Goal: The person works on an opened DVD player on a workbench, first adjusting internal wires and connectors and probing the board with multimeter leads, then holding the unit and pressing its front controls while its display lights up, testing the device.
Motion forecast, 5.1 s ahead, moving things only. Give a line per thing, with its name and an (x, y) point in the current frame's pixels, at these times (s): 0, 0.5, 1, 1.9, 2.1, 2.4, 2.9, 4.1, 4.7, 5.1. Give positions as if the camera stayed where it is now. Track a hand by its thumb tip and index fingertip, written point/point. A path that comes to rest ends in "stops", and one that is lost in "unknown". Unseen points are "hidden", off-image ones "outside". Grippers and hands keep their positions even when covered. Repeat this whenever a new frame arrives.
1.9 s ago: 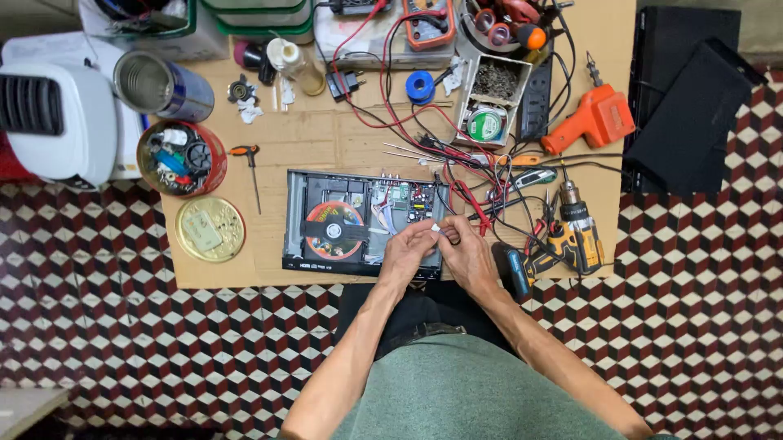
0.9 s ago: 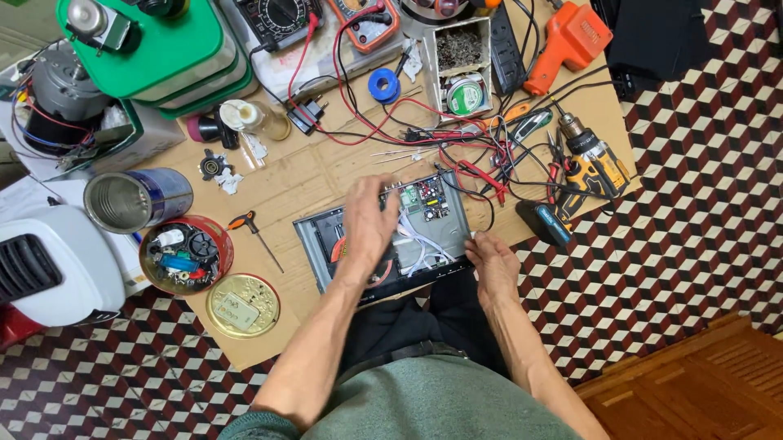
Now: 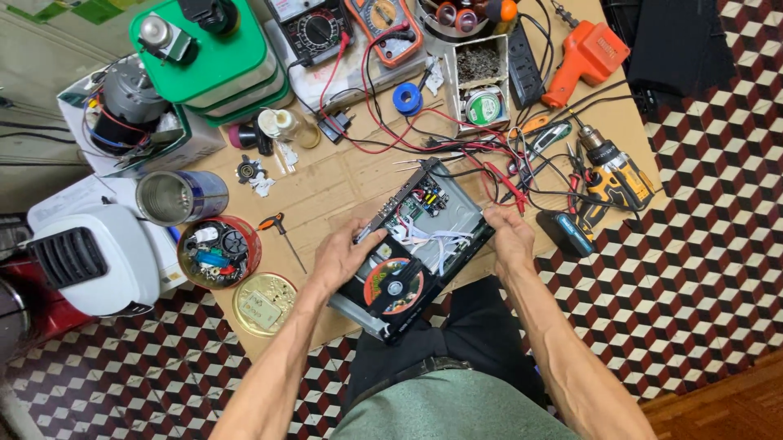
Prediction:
opened black DVD player: (407, 249) (448, 241) (456, 240) (465, 242) (465, 241) (460, 240) (456, 236) stops
black power cord with white connector: (486, 209) (475, 186) (475, 176) (484, 176) (485, 176) (489, 178) (482, 178) stops
left hand: (383, 237)/(371, 226) (433, 248)/(413, 237) (442, 251)/(422, 241) (456, 262)/(430, 251) (455, 261)/(429, 250) (446, 257)/(425, 244) (438, 251)/(419, 239) (436, 249)/(420, 241) (440, 249)/(421, 241) (448, 251)/(427, 245)
right hand: (489, 213)/(489, 212) (484, 185)/(484, 183) (473, 179)/(476, 179) (483, 184)/(483, 189) (482, 183)/(483, 187) (490, 182)/(487, 185) (488, 174)/(489, 176) (479, 178)/(478, 186) (477, 180)/(474, 186) (483, 181)/(482, 189)

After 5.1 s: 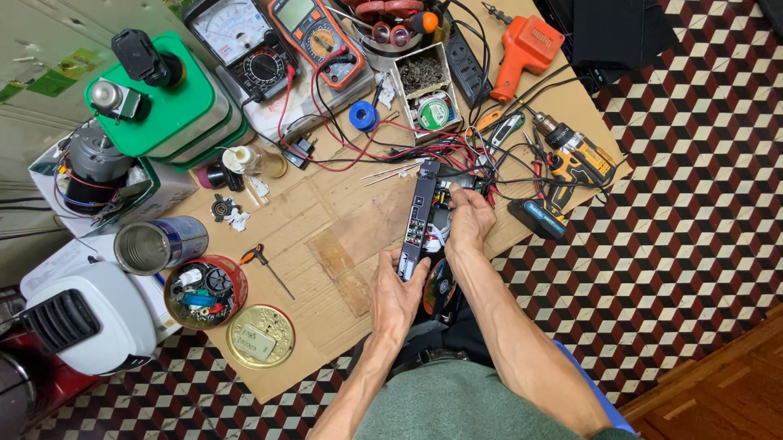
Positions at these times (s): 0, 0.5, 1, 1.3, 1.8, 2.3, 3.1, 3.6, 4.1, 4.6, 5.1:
black power cord with white connector: (450, 185) (453, 186) (454, 186) (456, 185) (457, 186) (457, 187) (459, 187) (454, 187) (455, 188) (457, 187) (430, 187)
left hand: (426, 260)/(405, 258) (431, 264)/(409, 261) (433, 263)/(410, 261) (436, 265)/(411, 261) (438, 265)/(412, 261) (438, 266)/(414, 262) (438, 261)/(418, 246) (435, 258)/(416, 246) (439, 262)/(420, 247) (442, 263)/(424, 246) (397, 250)/(393, 238)
right hand: (453, 186)/(453, 194) (456, 187)/(455, 194) (457, 188)/(455, 194) (458, 187)/(457, 192) (460, 188)/(460, 193) (460, 189)/(459, 195) (461, 190)/(459, 197) (456, 192)/(454, 198) (458, 192)/(457, 195) (462, 190)/(459, 195) (433, 192)/(433, 190)

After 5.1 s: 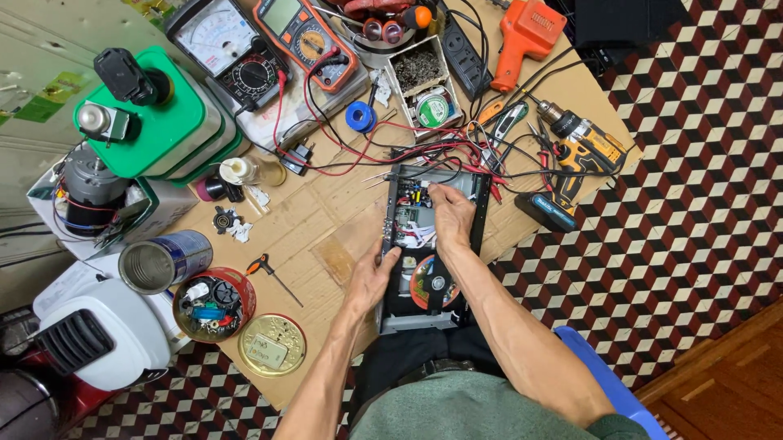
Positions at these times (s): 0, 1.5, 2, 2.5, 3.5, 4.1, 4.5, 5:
opened black DVD player: (428, 248) (429, 263) (429, 263) (429, 263) (429, 263) (429, 263) (429, 263) (435, 266)
black power cord with white connector: (428, 183) (453, 199) (443, 197) (441, 200) (441, 202) (441, 202) (439, 199) (435, 200)
left hand: (398, 251)/(393, 238) (442, 205)/(433, 201) (444, 207)/(435, 201) (445, 207)/(432, 201) (445, 208)/(438, 208) (445, 209)/(438, 206) (437, 224)/(413, 216) (426, 333)/(427, 334)
right hand: (432, 188)/(432, 186) (480, 188)/(477, 171) (451, 206)/(447, 193) (451, 201)/(452, 200) (451, 203)/(453, 204) (452, 204)/(452, 198) (448, 206)/(442, 196) (440, 204)/(436, 196)

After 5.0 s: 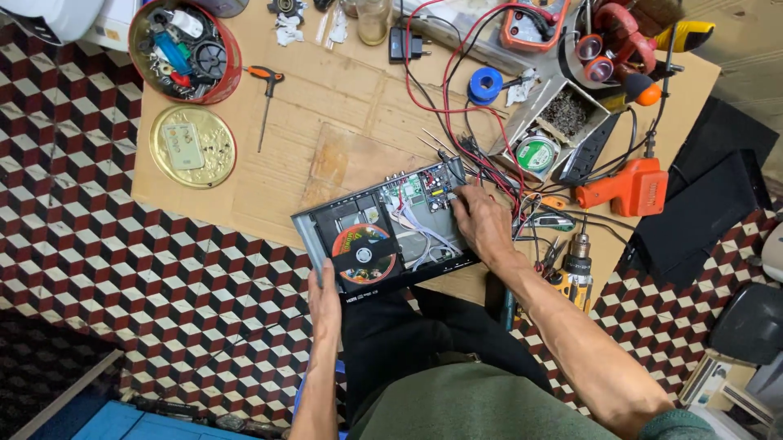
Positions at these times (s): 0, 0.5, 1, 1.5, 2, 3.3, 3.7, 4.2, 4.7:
opened black DVD player: (389, 232) (374, 202) (370, 192) (361, 192) stops
black power cord with white connector: (454, 194) (448, 194) (447, 192) (450, 192) (447, 191) (439, 189) (440, 187) (435, 188) (448, 232)
left hand: (321, 265)/(315, 264) (286, 197)/(288, 191) (376, 210)/(350, 163) (432, 268)/(431, 222) (432, 266)/(431, 216) (448, 238)/(431, 192) (444, 232)/(431, 196) (428, 211)/(420, 185) (425, 225)/(426, 208)
right hand: (454, 202)/(458, 193) (446, 201)/(453, 195) (446, 203)/(451, 199) (446, 203)/(452, 196) (447, 205)/(453, 199) (439, 198)/(447, 194) (441, 201)/(446, 195) (435, 200)/(444, 196) (471, 229)/(475, 231)

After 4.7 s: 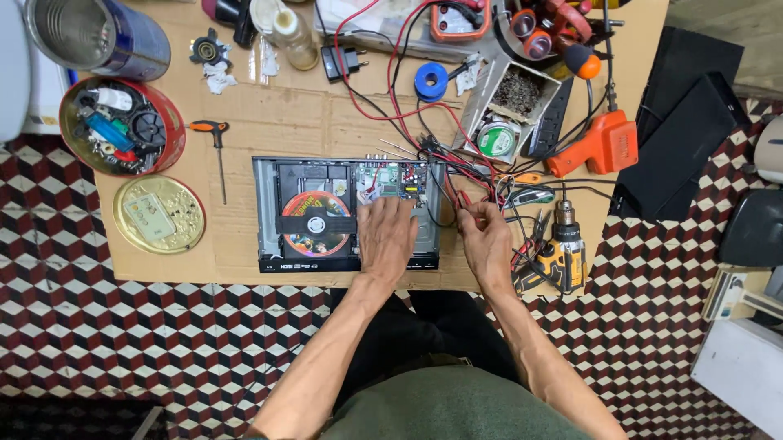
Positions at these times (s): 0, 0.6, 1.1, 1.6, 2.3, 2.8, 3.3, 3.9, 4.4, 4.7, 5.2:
opened black DVD player: (347, 214) (347, 214) (347, 214) (347, 214) (347, 214) (347, 214) (347, 214) (347, 214) (347, 214) (339, 200) (334, 204)
black power cord with white connector: (438, 221) (422, 216) (418, 215) (415, 214) (412, 212) (413, 211) (412, 212) (411, 211) (421, 208) (409, 209) (396, 205)
left hand: (413, 221)/(409, 205) (417, 209)/(418, 200) (415, 208)/(417, 200) (417, 206)/(420, 199) (415, 206)/(419, 197) (417, 204)/(416, 199) (415, 204)/(419, 196) (414, 203)/(414, 195) (409, 198)/(411, 185) (392, 165)/(396, 154) (348, 144)/(344, 140)
right hand: (461, 212)/(466, 213) (430, 223)/(430, 221) (424, 221)/(427, 215) (419, 222)/(423, 214) (416, 220)/(420, 214) (418, 219)/(420, 214) (416, 219)/(419, 212) (414, 218)/(417, 213) (445, 226)/(447, 219) (403, 217)/(403, 211) (407, 204)/(404, 205)

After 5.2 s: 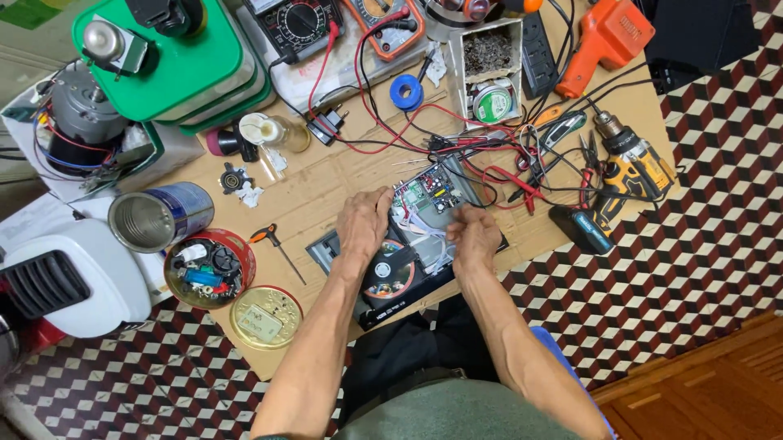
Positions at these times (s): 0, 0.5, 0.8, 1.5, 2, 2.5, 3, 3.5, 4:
opened black DVD player: (407, 242) (409, 239) (410, 242) (489, 277) (512, 266) (515, 252) stops
black power cord with white connector: (458, 213) (466, 197) (459, 189) (462, 187) (503, 206) (500, 192) (491, 182) stops
left hand: (390, 194)/(386, 190) (392, 197)/(385, 189) (389, 205)/(382, 197) (459, 282)/(447, 264) (490, 274)/(466, 263) (500, 270)/(472, 252) (505, 267)/(478, 252) stops
right hand: (466, 208)/(465, 209) (470, 191)/(471, 195) (472, 191)/(468, 191) (475, 164)/(474, 175) (516, 202)/(515, 198) (504, 191)/(502, 192) (496, 183)/(499, 194) (502, 180)/(503, 188) (499, 183)/(499, 187)

